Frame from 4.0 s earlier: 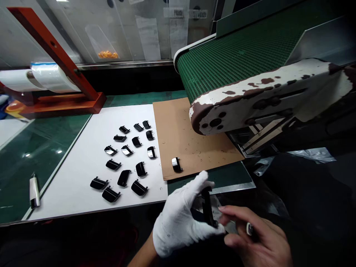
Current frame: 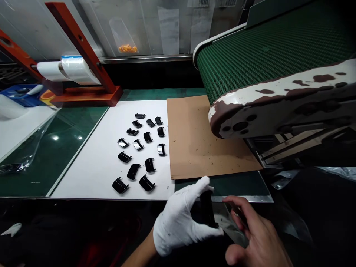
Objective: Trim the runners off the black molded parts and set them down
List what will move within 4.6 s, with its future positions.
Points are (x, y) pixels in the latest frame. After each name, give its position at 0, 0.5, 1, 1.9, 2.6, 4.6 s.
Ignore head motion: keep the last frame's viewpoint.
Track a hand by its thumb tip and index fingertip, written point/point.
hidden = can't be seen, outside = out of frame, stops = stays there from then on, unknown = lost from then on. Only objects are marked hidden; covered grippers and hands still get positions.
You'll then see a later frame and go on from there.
glossy black molded part: (207, 209) (214, 227) (214, 227) (216, 226) (216, 226) (212, 204)
cream-handled trimming knife: (238, 213) hidden hidden hidden hidden (257, 227)
left hand: (224, 239)/(208, 177) (233, 263)/(220, 187) (237, 265)/(221, 188) (236, 264)/(222, 188) (239, 263)/(218, 188) (227, 231)/(202, 169)
right hand: (231, 261)/(222, 206) outside/(224, 212) outside/(223, 210) outside/(227, 211) outside/(223, 211) (232, 214)/(226, 215)

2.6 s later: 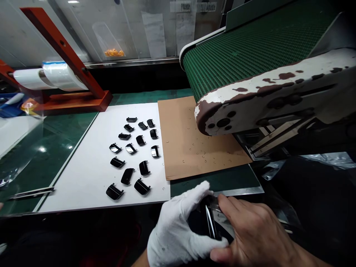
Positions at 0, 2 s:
glossy black molded part: (209, 220) (206, 201)
left hand: (230, 252)/(208, 183) (220, 224)/(192, 167)
right hand: (216, 264)/(216, 205) (222, 207)/(218, 209)

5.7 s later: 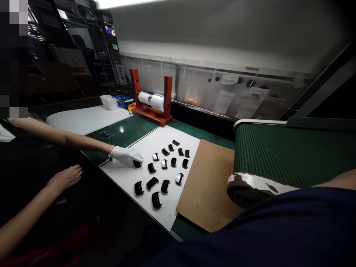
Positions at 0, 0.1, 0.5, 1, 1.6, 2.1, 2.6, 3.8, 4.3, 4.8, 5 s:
glossy black molded part: hidden hidden hidden hidden (211, 246) (204, 242) (200, 241) (197, 259) outside (205, 265) outside
black plastic runner: hidden hidden hidden hidden outside (219, 264) (215, 260) outside outside outside outside

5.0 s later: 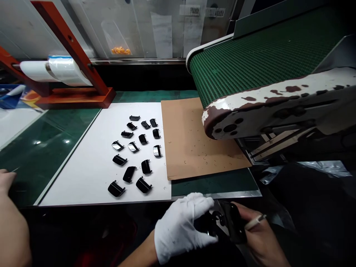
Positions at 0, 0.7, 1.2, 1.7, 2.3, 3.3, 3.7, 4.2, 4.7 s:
glossy black molded part: (205, 222) (209, 226) (197, 200) (183, 169) stops
glossy black molded part: (234, 222) (242, 229) (268, 223) (231, 199) (217, 205) (207, 208) (221, 241) (214, 226) (209, 207)
black plastic runner: (219, 217) (225, 221) (274, 215) (249, 200) (234, 205) (220, 205) hidden hidden hidden
cream-handled trimming knife: (254, 222) (258, 224) (250, 232) (259, 211) (250, 206) (248, 210) (240, 216) (228, 230) hidden
left hand: (221, 241)/(217, 216) (224, 245)/(225, 221) (209, 216)/(207, 182) (188, 176)/(187, 165) (232, 239)/(224, 177) (216, 216)/(217, 185) (238, 265)/(228, 212) (210, 217)/(217, 206) (229, 225)/(212, 179)
right hand: (225, 225)/(232, 230) (231, 223)/(237, 235) (267, 211)/(269, 219) (245, 202)/(242, 206) (233, 201)/(226, 211) (222, 204)/(216, 203) (228, 221)/(219, 228) (226, 223)/(218, 217) (313, 197)/(302, 194)

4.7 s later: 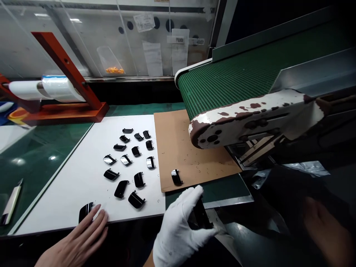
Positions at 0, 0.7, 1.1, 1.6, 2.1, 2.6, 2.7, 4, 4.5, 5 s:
glossy black molded part: (200, 215) (211, 228) (215, 232) (212, 231) (211, 230) (209, 227) (209, 227) (94, 205) (96, 199) (96, 199)
left hand: (220, 231)/(202, 186) (238, 262)/(215, 195) (240, 266)/(217, 197) (231, 257)/(213, 196) (230, 255)/(210, 197) (229, 252)/(210, 196) (228, 250)/(209, 196) (110, 202)/(97, 191) (160, 191)/(150, 166) (183, 195)/(178, 165)
right hand: (297, 197)/(289, 195) outside/(223, 232) outside/(216, 225) outside/(211, 217) (220, 264)/(211, 221) (218, 258)/(215, 230) (217, 256)/(216, 232) unknown

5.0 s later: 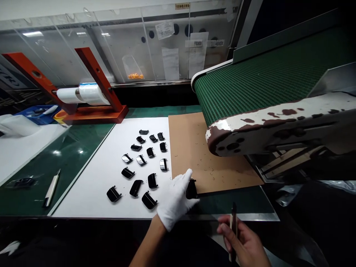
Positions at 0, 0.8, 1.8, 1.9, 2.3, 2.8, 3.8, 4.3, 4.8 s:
glossy black molded part: (191, 189) (232, 233) (221, 235) (221, 235) (215, 233) (221, 241) (218, 240) stops
cream-handled trimming knife: hidden (262, 219) (251, 223) (251, 223) (241, 227) hidden hidden hidden hidden
left hand: (196, 201)/(192, 170) outside/(216, 193) outside/(228, 197) outside/(228, 198) outside/(213, 192) outside/(220, 199) outside/(221, 201) outside/(218, 199) outside/(213, 192)

